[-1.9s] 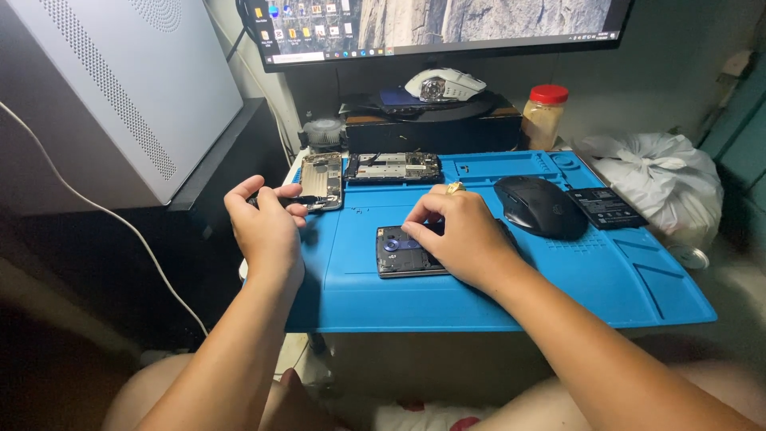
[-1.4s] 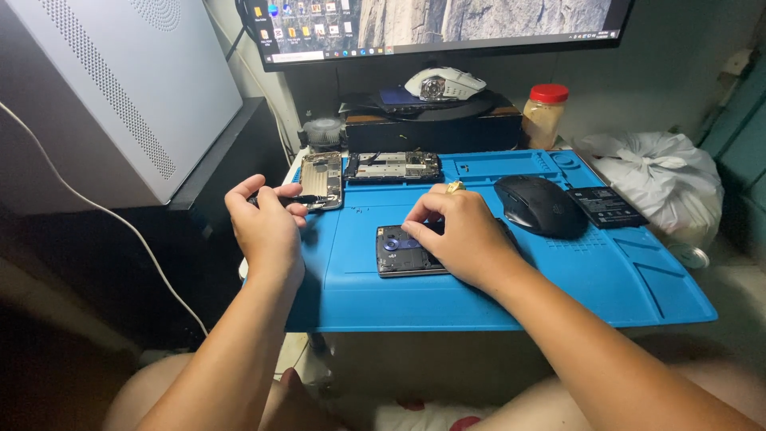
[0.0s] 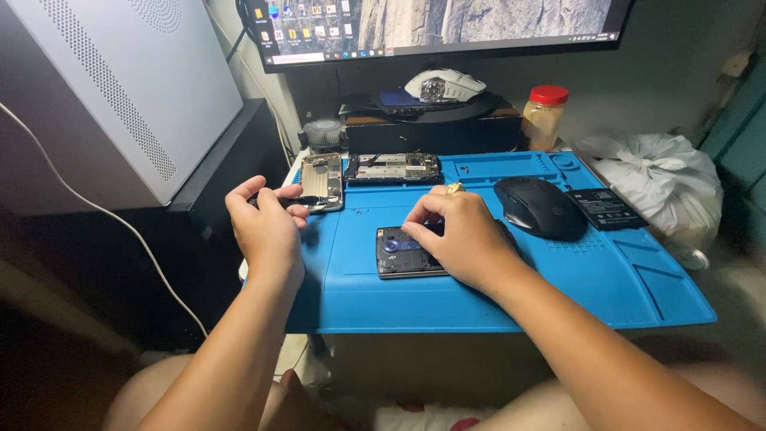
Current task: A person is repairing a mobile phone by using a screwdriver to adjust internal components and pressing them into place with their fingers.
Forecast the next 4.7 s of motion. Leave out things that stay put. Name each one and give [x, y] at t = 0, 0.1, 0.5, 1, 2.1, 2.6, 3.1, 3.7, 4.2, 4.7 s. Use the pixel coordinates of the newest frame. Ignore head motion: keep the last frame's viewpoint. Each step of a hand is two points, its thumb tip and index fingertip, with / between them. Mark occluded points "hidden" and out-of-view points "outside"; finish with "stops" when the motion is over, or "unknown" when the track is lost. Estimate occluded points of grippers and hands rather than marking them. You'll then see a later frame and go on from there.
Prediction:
left hand: [264, 191]/[262, 181] [265, 192]/[262, 181] [266, 191]/[263, 181] [278, 196]/[258, 184] [267, 190]/[265, 181] stops

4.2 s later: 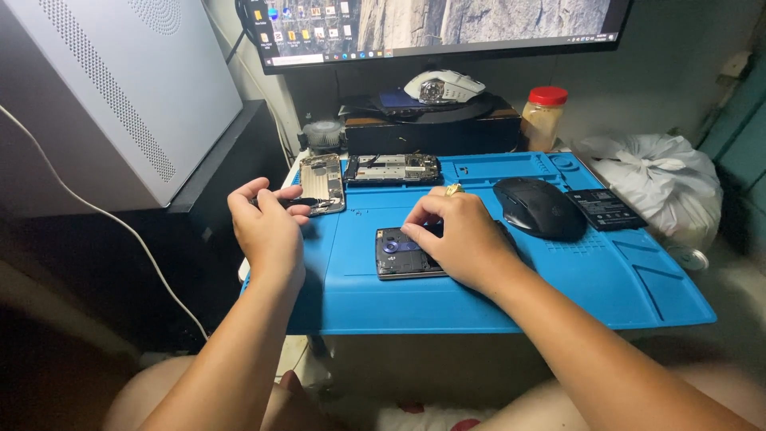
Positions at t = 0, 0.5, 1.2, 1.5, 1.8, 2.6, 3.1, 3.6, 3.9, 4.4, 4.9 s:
black precision screwdriver: [298, 202] [297, 201] [346, 212] [352, 216] [352, 215] [352, 216] [353, 216] [354, 215] [353, 197] [368, 197] [371, 197]
left hand: [265, 191]/[267, 182] [263, 191]/[266, 182] [309, 191]/[320, 180] [321, 190]/[331, 179] [319, 191]/[329, 178] [320, 191]/[330, 180] [320, 191]/[330, 180] [325, 189]/[337, 178] [321, 168]/[335, 159] [358, 159]/[371, 155] [360, 159]/[375, 155]
right hand: [411, 227]/[410, 231] [409, 226]/[410, 230] [407, 228]/[408, 230] [407, 229]/[406, 232] [408, 228]/[407, 231] [407, 231]/[407, 232] [406, 231]/[408, 233] [406, 232]/[408, 232] [398, 241]/[399, 206] [446, 209]/[419, 209] [443, 213]/[420, 215]

